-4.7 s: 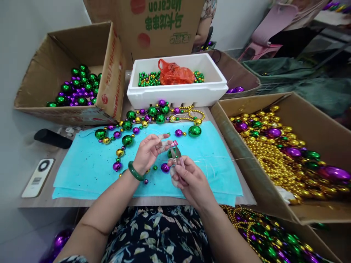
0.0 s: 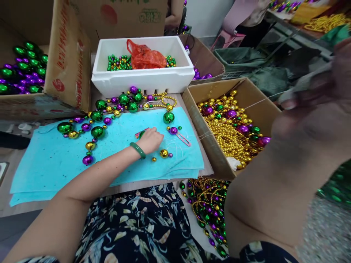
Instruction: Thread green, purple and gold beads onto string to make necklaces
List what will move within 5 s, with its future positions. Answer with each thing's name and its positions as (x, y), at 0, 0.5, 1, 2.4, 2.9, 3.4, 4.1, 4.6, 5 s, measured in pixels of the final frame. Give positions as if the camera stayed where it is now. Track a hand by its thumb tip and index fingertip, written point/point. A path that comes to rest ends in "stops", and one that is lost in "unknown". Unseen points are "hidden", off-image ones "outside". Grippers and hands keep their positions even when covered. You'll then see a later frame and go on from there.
thin white string: hidden (174, 119) hidden (139, 139) (139, 139) (140, 140) (140, 141) (142, 140) (176, 111)
left hand: (158, 140)/(159, 142) (149, 130)/(154, 128) (126, 142)/(132, 138) (134, 150)/(139, 142) (134, 150)/(139, 142) (135, 150)/(140, 142) (135, 151)/(142, 143) (135, 148)/(144, 140) (148, 127)/(158, 123)

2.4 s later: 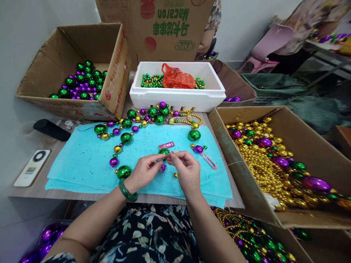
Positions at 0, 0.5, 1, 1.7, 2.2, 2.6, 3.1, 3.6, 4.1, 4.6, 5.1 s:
thin white string: (169, 153) (170, 153) (171, 154) (171, 155) (174, 154) (220, 134) (212, 141) (210, 136) (209, 143) (206, 153) (204, 161)
left hand: (162, 163)/(167, 156) (163, 163)/(168, 156) (163, 163)/(169, 156) (164, 164)/(170, 157) (165, 161)/(174, 155) (188, 144)/(196, 142) (206, 140)/(194, 140) (200, 132)/(202, 123) (215, 154)/(212, 148) (200, 159)/(201, 164) (200, 168)/(205, 170)
right hand: (171, 154)/(172, 157) (172, 154)/(172, 158) (173, 155)/(173, 159) (173, 155)/(173, 158) (178, 152)/(178, 154) (230, 124)/(232, 126) (214, 141)/(215, 141) (209, 137)/(212, 138) (209, 133)/(210, 135) (198, 151)/(199, 151) (200, 151)/(202, 152)

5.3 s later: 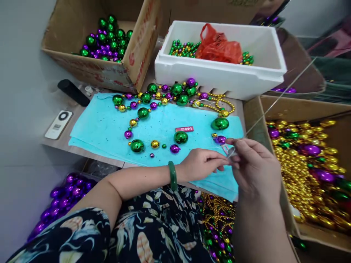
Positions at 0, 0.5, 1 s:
long thin beading needle: (279, 100) (257, 137) hidden
thin white string: (231, 154) (227, 159) (231, 140)
left hand: (228, 162)/(233, 164) (213, 164)/(218, 167) (218, 146)/(227, 142)
right hand: (237, 142)/(239, 144) (238, 146)/(242, 150) (242, 145)/(243, 147)

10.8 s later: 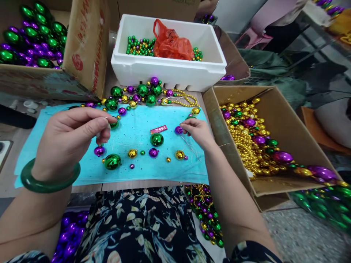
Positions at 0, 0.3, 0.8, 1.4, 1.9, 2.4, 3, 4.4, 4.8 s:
thin white string: (114, 118) (114, 119) (149, 138) hidden hidden hidden hidden hidden hidden
large green bead: (112, 161) (112, 161) (112, 161) (112, 161) (112, 161) (121, 148) stops
left hand: (109, 121)/(113, 118) (109, 123)/(112, 121) (141, 140)/(145, 140) (107, 139)/(113, 141) (96, 159)/(104, 156) (94, 154)/(96, 154) (76, 135)/(78, 136) (43, 130)/(49, 132) (50, 138)/(55, 138)
right hand: (180, 125)/(181, 127) (173, 139)/(172, 141) (147, 152)/(145, 133) unknown

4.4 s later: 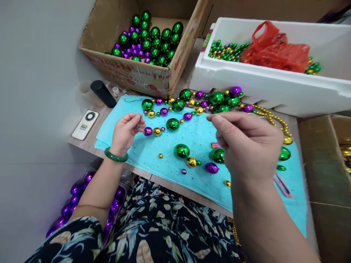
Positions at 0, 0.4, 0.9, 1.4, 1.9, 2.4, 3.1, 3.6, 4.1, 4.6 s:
thin white string: hidden hidden (166, 143) (163, 153) (159, 168) (152, 192) hidden hidden hidden hidden
small gold bead: (161, 156) (161, 156) (161, 156) (161, 156) (161, 156) (161, 156) (191, 163) (179, 161) (169, 158) (159, 157)
left hand: (141, 115)/(141, 117) (137, 122)/(136, 123) (135, 126)/(134, 127) (134, 128)/(134, 129) (139, 131)/(138, 132) (142, 132)/(141, 132) (176, 157)/(178, 160) (174, 159)/(177, 162) (176, 159)/(177, 162) (173, 148)/(173, 150)
right hand: (212, 117)/(210, 121) (204, 154)/(201, 156) (192, 172)/(191, 166) (162, 134)/(167, 134) (164, 135)/(162, 136) (162, 203)/(164, 212) (193, 166)/(190, 161) (180, 162)/(174, 161) (182, 162)/(175, 162) (194, 160)/(189, 162)

